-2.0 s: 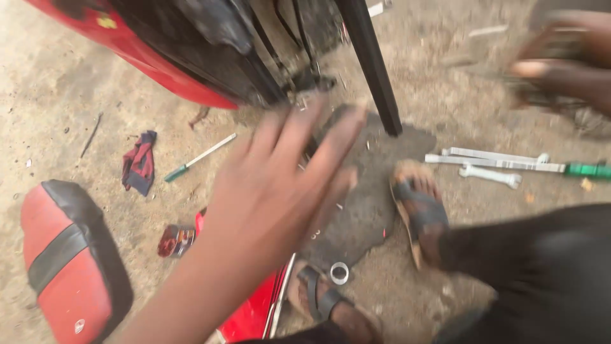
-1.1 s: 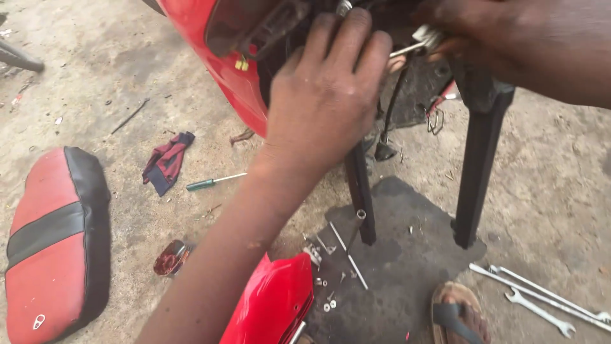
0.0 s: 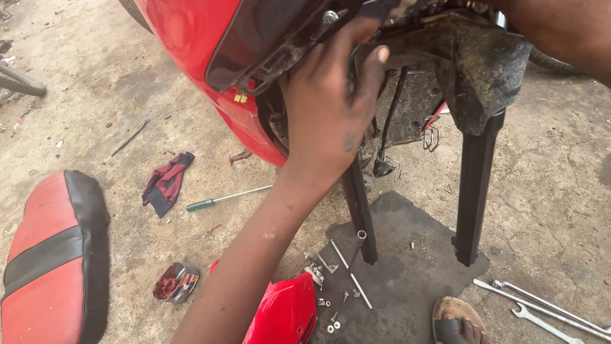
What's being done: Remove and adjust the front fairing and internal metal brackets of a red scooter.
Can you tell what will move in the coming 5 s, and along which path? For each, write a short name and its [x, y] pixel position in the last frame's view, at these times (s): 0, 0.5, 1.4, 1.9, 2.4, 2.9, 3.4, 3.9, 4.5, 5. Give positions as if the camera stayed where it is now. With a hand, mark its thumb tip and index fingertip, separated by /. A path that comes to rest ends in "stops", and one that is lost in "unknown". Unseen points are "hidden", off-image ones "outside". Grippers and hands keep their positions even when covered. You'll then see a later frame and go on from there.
bent metal wire bracket with mounting tab: [401, 8] [401, 13] [401, 16] [403, 14] [406, 12] outside [408, 26] [410, 45] [396, 12] outside
left hand: [382, 47]/[367, 24] [373, 57]/[370, 38] [377, 27]/outside [360, 39]/[382, 10] [359, 39]/[385, 5] [341, 22]/outside [383, 41]/[364, 43] [387, 61]/[370, 67] [372, 29]/[353, 5] [343, 23]/[341, 23]
right hand: outside/[454, 9] [463, 3]/[467, 15] [470, 12]/[469, 19] unknown

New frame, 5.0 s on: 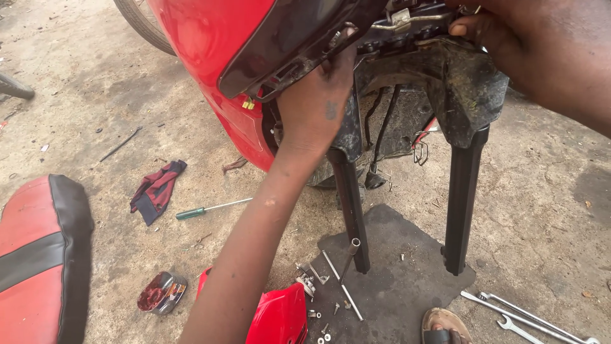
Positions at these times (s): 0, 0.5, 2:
bent metal wire bracket with mounting tab: [403, 19] [414, 28] hidden
left hand: [349, 45]/[347, 45] [360, 45]/[358, 23] [384, 45]/[369, 28]
right hand: [466, 26]/[450, 13] [482, 23]/[472, 28] [433, 54]/[439, 41]

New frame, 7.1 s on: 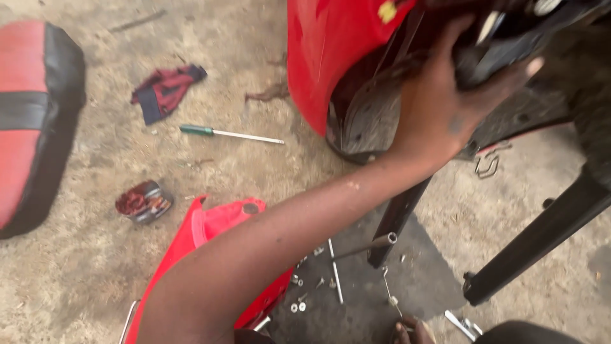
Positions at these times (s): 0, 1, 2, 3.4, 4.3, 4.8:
bent metal wire bracket with mounting tab: [393, 299] [384, 300] outside [523, 127] outside outside
left hand: [529, 76]/[477, 28] [498, 164]/[491, 70] [560, 77]/[560, 64] [599, 121]/[563, 78] outside/[595, 49] [569, 46]/[546, 45]
right hand: [397, 328]/[401, 323] [392, 324]/[396, 316] outside [473, 153]/[492, 124] [574, 53]/[539, 33] [595, 65]/[554, 54]

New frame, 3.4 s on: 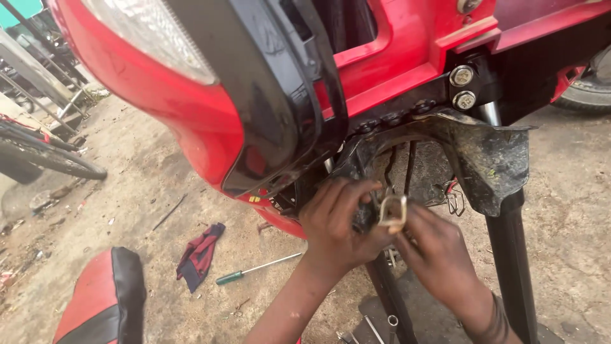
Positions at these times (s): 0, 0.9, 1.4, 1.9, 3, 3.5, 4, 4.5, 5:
bent metal wire bracket with mounting tab: [392, 213] [366, 157] [384, 160] [388, 163] [417, 185] [406, 188] [434, 163] [394, 183] [406, 144]
left hand: [398, 217]/[373, 186] [332, 216]/[333, 199] [322, 199]/[320, 196] [349, 200]/[343, 193] [373, 208]/[364, 189] [409, 215]/[404, 194] [404, 209]/[392, 173] [406, 220]/[379, 171] [391, 207]/[374, 183]
right hand: [392, 233]/[389, 206] [377, 160]/[354, 152] [399, 158]/[374, 158] [400, 161]/[378, 156] [413, 191]/[401, 183] unknown

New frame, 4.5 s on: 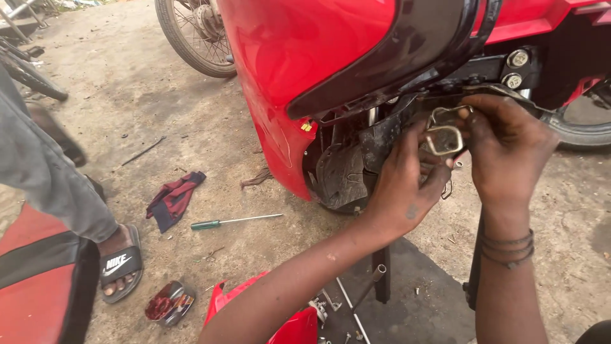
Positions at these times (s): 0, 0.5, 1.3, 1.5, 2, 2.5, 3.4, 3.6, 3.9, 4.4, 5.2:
bent metal wire bracket with mounting tab: [445, 132] [471, 96] [459, 90] [455, 89] [490, 75] [471, 69] [505, 77] [504, 72] [420, 81] [408, 64] [436, 65]
left hand: [448, 164]/[431, 121] [446, 147]/[436, 125] [431, 98]/[439, 73] [429, 96]/[437, 72] [462, 79]/[467, 55] [418, 92]/[431, 61] [491, 66]/[484, 41] [491, 78]/[483, 40] [396, 66]/[397, 49] [371, 72]/[371, 54] [390, 73]/[391, 57]
right hand: [468, 111]/[466, 98] [493, 100]/[495, 97] [451, 104]/[448, 97] [460, 100]/[457, 94] [492, 97]/[496, 90] [489, 92]/[494, 77] [494, 112]/[534, 86] [480, 110]/[504, 98] [470, 89]/[457, 65] [436, 74]/[437, 62] [461, 54]/[439, 50]

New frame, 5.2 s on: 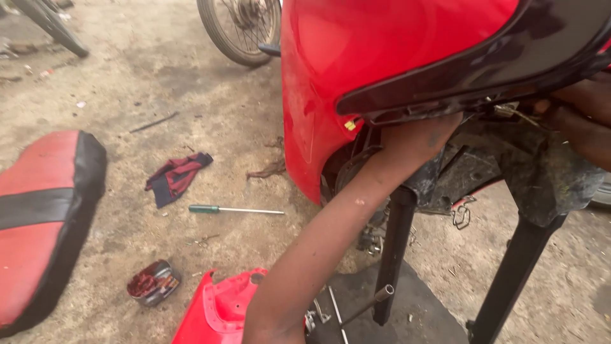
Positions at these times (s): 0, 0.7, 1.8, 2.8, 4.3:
bent metal wire bracket with mounting tab: [511, 111] [515, 109] [502, 109] [528, 108] [526, 125]
left hand: [457, 109]/[461, 93] [461, 105]/[466, 87] [487, 131]/[499, 86] [504, 117]/[518, 91] [532, 85]/[509, 100]
right hand: [543, 107]/[518, 97] [539, 131]/[526, 114] [535, 83]/[517, 78] outside/[607, 79] [601, 178]/[565, 121]

